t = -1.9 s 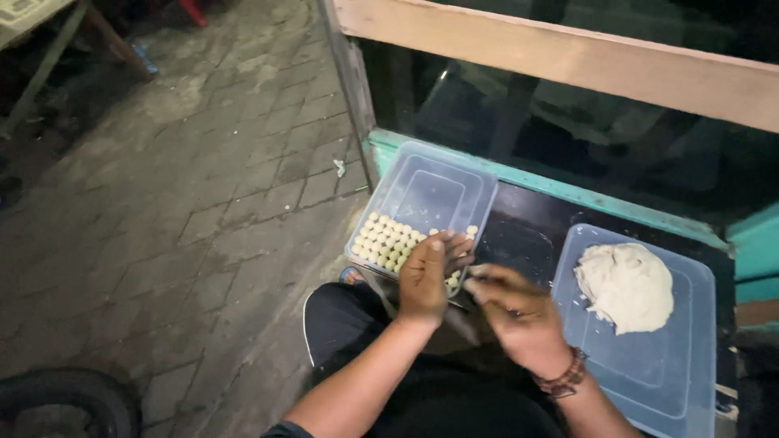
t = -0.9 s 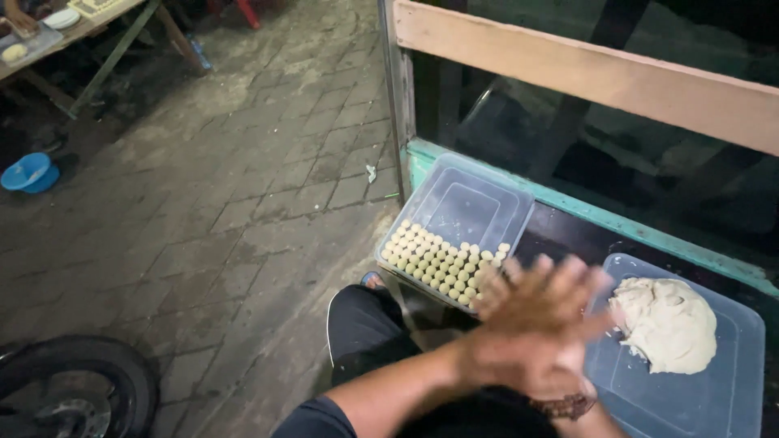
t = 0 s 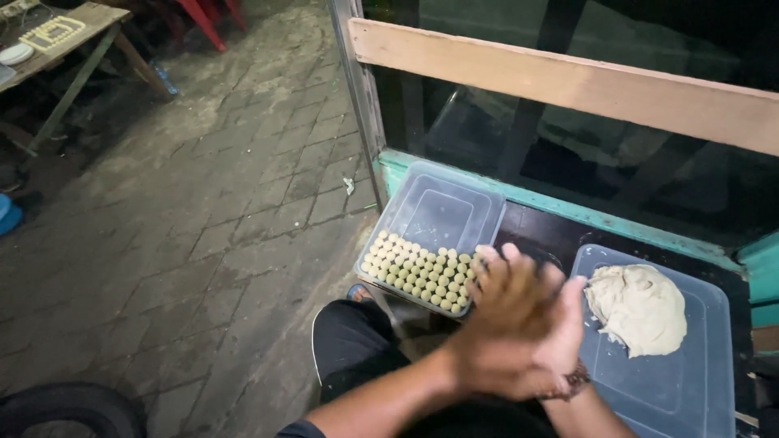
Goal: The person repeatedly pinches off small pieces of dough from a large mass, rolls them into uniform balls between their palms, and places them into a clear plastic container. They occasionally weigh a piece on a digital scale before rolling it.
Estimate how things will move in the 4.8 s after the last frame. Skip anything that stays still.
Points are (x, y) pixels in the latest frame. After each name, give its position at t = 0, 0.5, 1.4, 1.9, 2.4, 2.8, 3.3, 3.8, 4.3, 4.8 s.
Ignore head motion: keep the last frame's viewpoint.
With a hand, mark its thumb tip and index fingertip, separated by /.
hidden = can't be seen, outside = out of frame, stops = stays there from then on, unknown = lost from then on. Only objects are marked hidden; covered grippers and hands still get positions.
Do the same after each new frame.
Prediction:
left hand: (556, 384)/(561, 301) (545, 351)/(547, 275) (559, 396)/(555, 302) (535, 322)/(521, 263) (549, 358)/(552, 281) (558, 394)/(576, 313) (533, 335)/(525, 263) (551, 386)/(567, 307) (533, 334)/(527, 267) (539, 378)/(562, 305)
right hand: (583, 273)/(507, 248) (563, 293)/(496, 253) (577, 285)/(497, 254) (536, 290)/(481, 269) (573, 298)/(507, 249) (578, 280)/(514, 260) (564, 285)/(481, 282) (575, 275)/(503, 255) (558, 283)/(482, 270) (544, 325)/(496, 274)

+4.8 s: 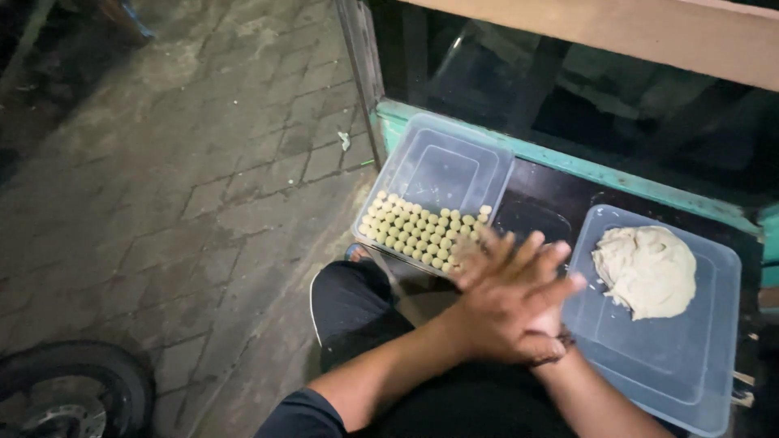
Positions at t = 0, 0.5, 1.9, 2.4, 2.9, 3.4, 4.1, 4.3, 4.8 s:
small dough ball: hidden hidden (441, 214) (448, 217) (458, 217) stops
left hand: (550, 354)/(578, 278) (515, 266)/(514, 213) (360, 261)/(346, 248) (361, 260)/(347, 249) (360, 260)/(348, 250) (360, 262)/(350, 253) (354, 266)/(342, 257) stops
right hand: (557, 298)/(506, 242) (510, 258)/(486, 254) (446, 216)/(442, 210) (451, 222)/(443, 217) (457, 211)/(445, 203) (475, 223)/(460, 205) (473, 227)/(464, 211) (529, 241)/(531, 237) (606, 285)/(631, 295)

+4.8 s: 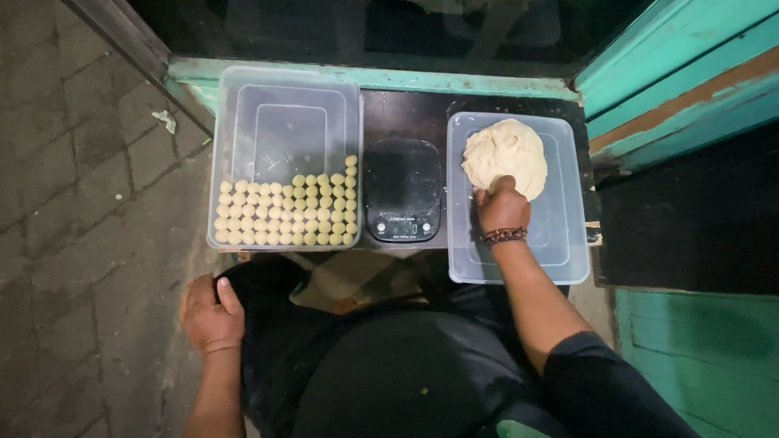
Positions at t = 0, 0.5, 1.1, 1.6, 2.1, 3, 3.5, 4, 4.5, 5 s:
right hand: (478, 192)/(499, 194) (503, 197)/(512, 202) (487, 198)/(491, 193) (479, 195)/(495, 192) (489, 201)/(485, 196) (489, 197)/(494, 199) (487, 206)/(487, 202) (488, 208)/(500, 200) (509, 193)/(524, 196) (480, 219)/(491, 236)

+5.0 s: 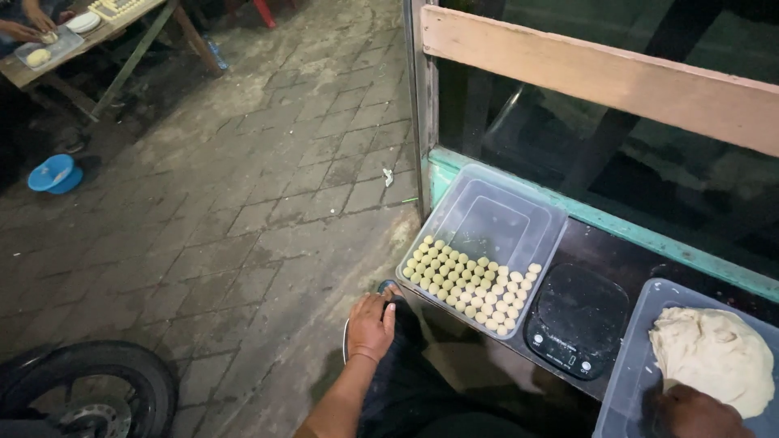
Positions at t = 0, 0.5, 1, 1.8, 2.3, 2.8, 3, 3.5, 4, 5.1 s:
right hand: (654, 391)/(661, 419) (646, 416)/(650, 428) (608, 330)/(612, 334) (587, 310)/(583, 303) (577, 309)/(577, 305) (585, 319)/(584, 314) (578, 320)/(577, 314) (584, 326)/(579, 317) (663, 381)/(678, 384) (620, 335)/(619, 330)

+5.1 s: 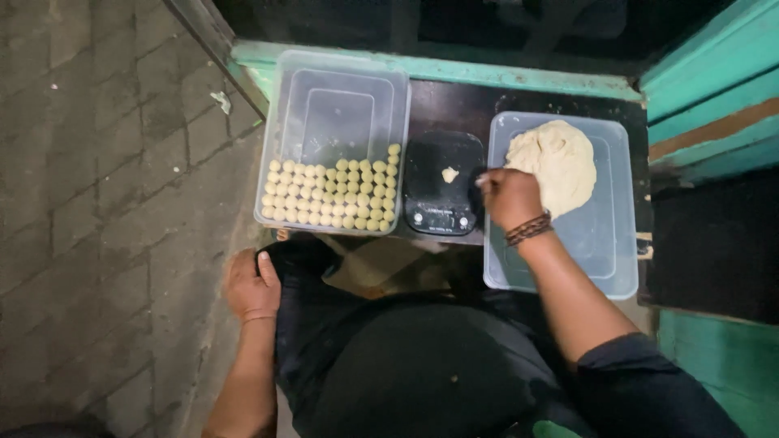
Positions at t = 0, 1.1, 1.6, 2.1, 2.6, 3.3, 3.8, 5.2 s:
small pinched dough piece: (449, 175) (448, 166) (424, 181) (391, 215) hidden hidden hidden hidden
left hand: (264, 251)/(255, 248) (263, 253)/(257, 243) (107, 283)/(201, 257) (352, 204)/(376, 179) (465, 249)/(452, 219) (495, 288)/(502, 201) (457, 313)/(431, 218) (492, 239)/(481, 171)
right hand: (485, 182)/(484, 178) (446, 167)/(449, 160) (427, 184)/(425, 166) (399, 250)/(384, 234) (474, 201)/(412, 179) (506, 198)/(421, 188) (513, 189)/(401, 182) unknown

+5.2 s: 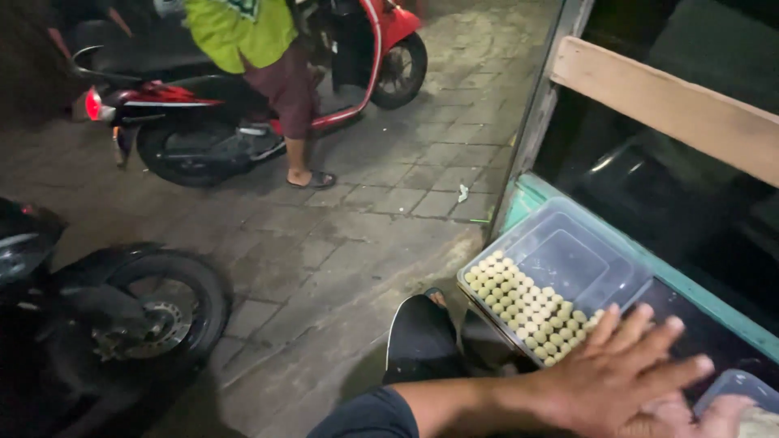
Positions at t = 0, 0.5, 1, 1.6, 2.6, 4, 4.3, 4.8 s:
left hand: outside/(721, 371) outside/(748, 405) (695, 437)/(725, 364) (681, 434)/(717, 357) outside/(724, 401) (662, 423)/(689, 348) (668, 430)/(692, 351) (663, 425)/(689, 347)

